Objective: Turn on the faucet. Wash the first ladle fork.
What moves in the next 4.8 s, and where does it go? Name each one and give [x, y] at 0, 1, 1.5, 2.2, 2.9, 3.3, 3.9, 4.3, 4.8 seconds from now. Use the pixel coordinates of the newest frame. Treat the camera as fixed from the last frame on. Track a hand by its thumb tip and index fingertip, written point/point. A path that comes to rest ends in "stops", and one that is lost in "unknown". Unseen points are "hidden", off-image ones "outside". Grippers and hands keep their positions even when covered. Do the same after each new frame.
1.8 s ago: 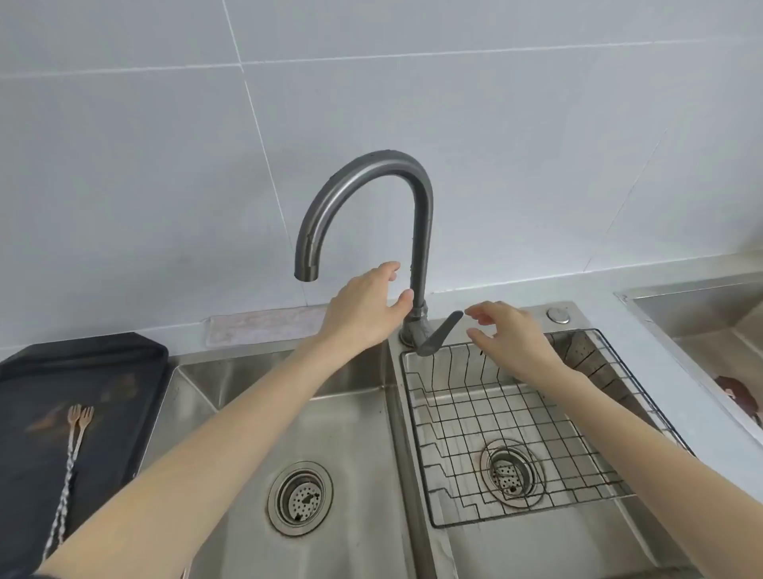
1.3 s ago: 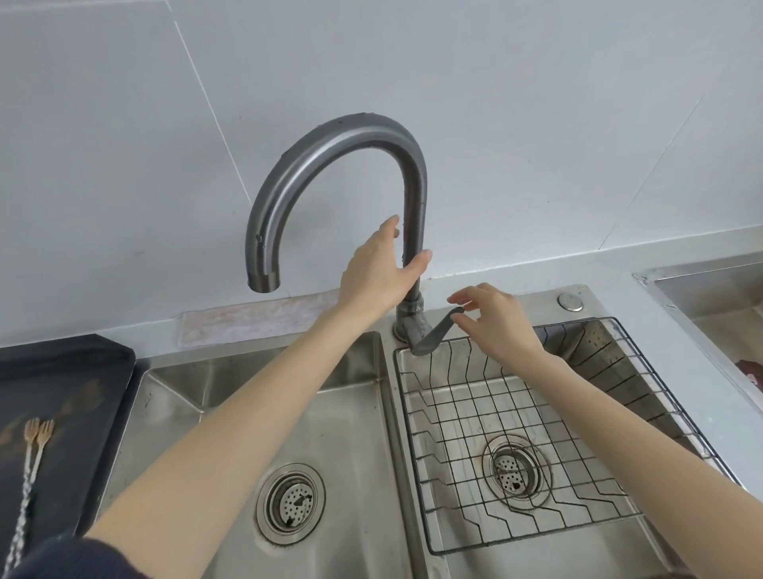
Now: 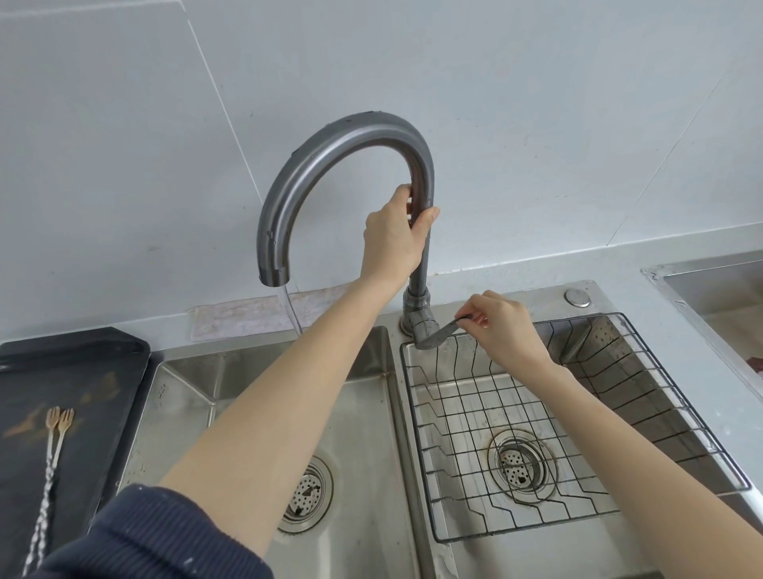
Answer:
twisted metal ladle fork: [48, 489] [48, 489] [48, 489] [48, 489] [48, 489] [51, 508] [39, 516] [33, 493] [113, 472]
left hand: [434, 206]/[422, 199] [432, 335]/[407, 272] [341, 434]/[308, 358] [156, 496]/[119, 424] [39, 492]/[36, 462] [51, 501]/[36, 501] [33, 505]/[37, 507] [30, 480]/[24, 480] [104, 459]/[116, 448]
right hand: [462, 318]/[458, 318] [444, 372]/[461, 302] [382, 447]/[400, 357] [217, 499]/[235, 410] [70, 517]/[88, 492] [45, 537]/[64, 529] [22, 553]/[47, 549] [29, 538]/[45, 528] [123, 524]/[114, 527]

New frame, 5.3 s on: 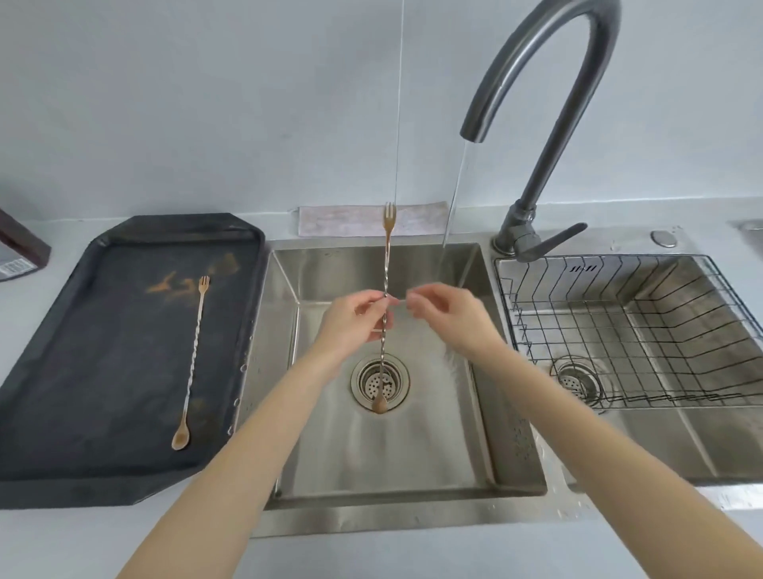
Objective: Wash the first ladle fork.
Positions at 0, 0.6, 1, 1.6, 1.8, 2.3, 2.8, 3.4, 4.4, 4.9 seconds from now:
twisted metal ladle fork: [385, 310] [440, 291] [443, 294] [442, 287] [443, 289] [445, 288] [448, 269] [456, 267] [396, 252] [419, 270]
left hand: [391, 296]/[404, 300] [447, 280]/[456, 284] [442, 291]/[455, 295] [437, 288]/[454, 290] [437, 290]/[457, 290] [438, 293]/[457, 289] [450, 261]/[460, 258] [462, 262]/[465, 264] [384, 251]/[390, 253] [411, 287]/[416, 295]
right hand: [410, 290]/[403, 289] [440, 231]/[436, 226] [447, 225]/[447, 218] [453, 201]/[449, 198] [454, 201]/[453, 193] [450, 206]/[449, 201] [459, 184]/[443, 179] [454, 181]/[440, 182] [444, 257]/[436, 244] [435, 243]/[420, 241]

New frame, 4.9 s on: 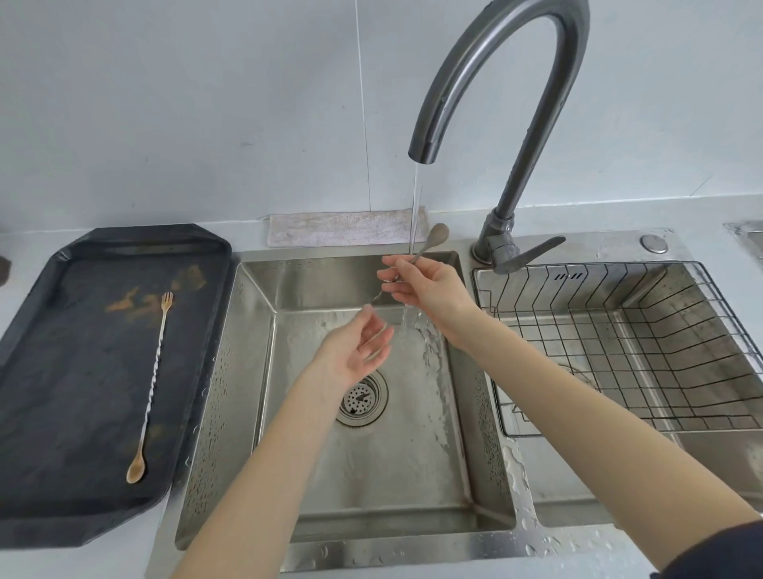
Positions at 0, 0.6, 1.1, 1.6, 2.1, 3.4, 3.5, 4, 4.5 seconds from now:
twisted metal ladle fork: [381, 293] [408, 294] [425, 296] [409, 294] [413, 279] [392, 294] [390, 299] [389, 364] [396, 392]
left hand: [376, 308]/[379, 318] [425, 240]/[426, 241] [425, 228]/[431, 228] [432, 237]/[436, 238] [422, 223]/[432, 216] [389, 247]/[396, 251] [386, 264]/[390, 265] [384, 350]/[387, 344] [391, 384]/[397, 381]
right hand: [398, 262]/[382, 261] [406, 276]/[403, 295] [412, 270]/[410, 280] [407, 277]/[402, 293] [405, 277]/[401, 295] [398, 312]/[391, 327] [396, 319]/[391, 333] [397, 379]/[390, 387] [403, 401]/[397, 411]

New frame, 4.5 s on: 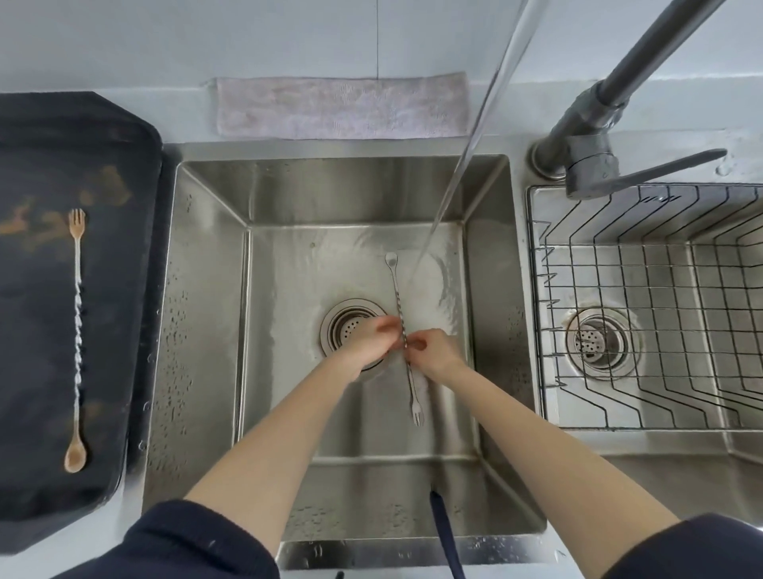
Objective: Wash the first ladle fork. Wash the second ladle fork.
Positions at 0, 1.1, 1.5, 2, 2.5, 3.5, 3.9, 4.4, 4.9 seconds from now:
twisted metal ladle fork: [78, 338] [78, 338] [78, 338] [78, 338] [82, 346] [210, 269] [373, 271] [413, 262] [418, 267]
left hand: [397, 331]/[405, 323] [318, 332]/[307, 290] [179, 327]/[168, 274] [72, 359]/[46, 350] [80, 367]/[83, 370] [195, 318]/[204, 299] [344, 318]/[351, 308] [396, 307]/[394, 309] [392, 310]/[399, 322]
right hand: [411, 349]/[403, 357] [375, 351]/[390, 308] [256, 332]/[265, 298] [81, 345]/[88, 328] [73, 367]/[90, 344] [178, 250]/[158, 271] [388, 215]/[385, 225] [427, 187]/[431, 184] [471, 130]/[438, 130]

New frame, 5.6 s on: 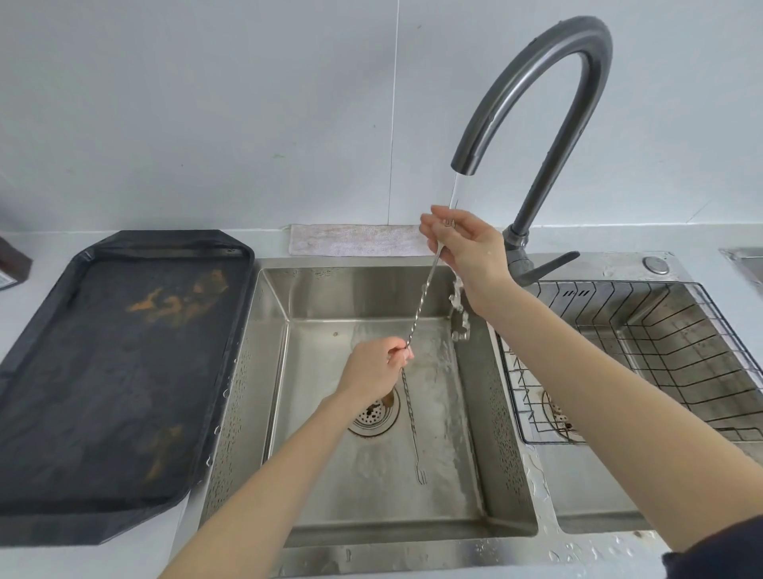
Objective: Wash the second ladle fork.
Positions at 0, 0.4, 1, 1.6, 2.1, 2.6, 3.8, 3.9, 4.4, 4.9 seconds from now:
twisted metal ladle fork: [418, 310] [426, 305] [432, 299] [433, 294] [431, 281] [440, 286] [443, 279] [444, 275] [443, 268] [440, 257]
left hand: [404, 344]/[411, 356] [409, 335]/[419, 347] [417, 327]/[427, 333] [425, 299]/[441, 292] [446, 252]/[453, 260] [461, 227]/[461, 246] [455, 210]/[466, 226] [459, 202]/[470, 226] [457, 211]/[464, 226] [447, 228]/[455, 220]
right hand: [434, 225]/[430, 211] [442, 224]/[428, 220] [451, 222]/[438, 227] [445, 280]/[441, 274] [416, 318]/[415, 311] [428, 307]/[433, 318] [434, 294]/[435, 308] [436, 288]/[435, 301] [437, 264]/[432, 277] [443, 244]/[431, 266]

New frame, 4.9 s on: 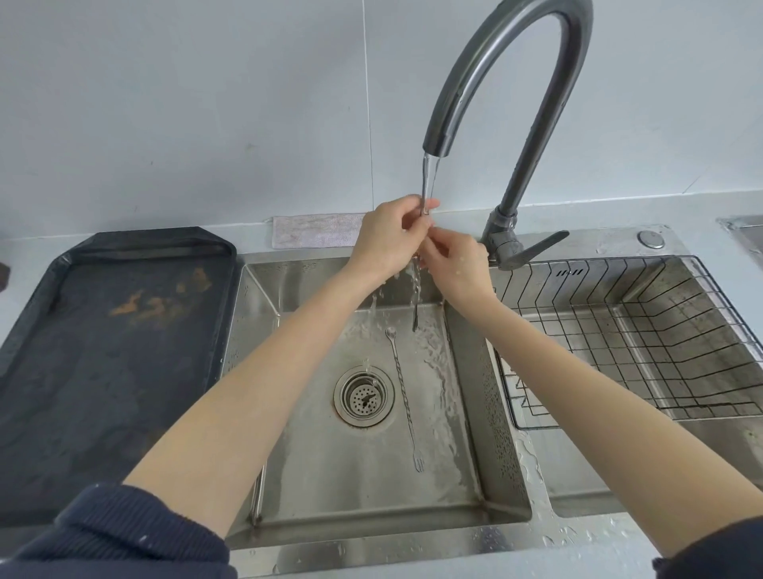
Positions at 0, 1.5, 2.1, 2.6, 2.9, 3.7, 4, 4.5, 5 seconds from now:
twisted metal ladle fork: [421, 245] [378, 339] [372, 395] [370, 404] [369, 402] [370, 409] stops
left hand: [426, 213]/[436, 204] [371, 330]/[378, 321] [369, 388]/[370, 380] [363, 395]/[369, 389] [360, 395]/[367, 389] [355, 392]/[350, 386] [353, 388]/[344, 375] [395, 353]/[395, 329] [492, 283]/[486, 252]
right hand: [424, 231]/[411, 255] [378, 357]/[375, 357] [379, 403]/[372, 405] [380, 410]/[372, 407] [378, 409]/[370, 407] [396, 411]/[388, 391] [410, 400]/[402, 375] [463, 372]/[453, 345] [558, 292]/[546, 269]

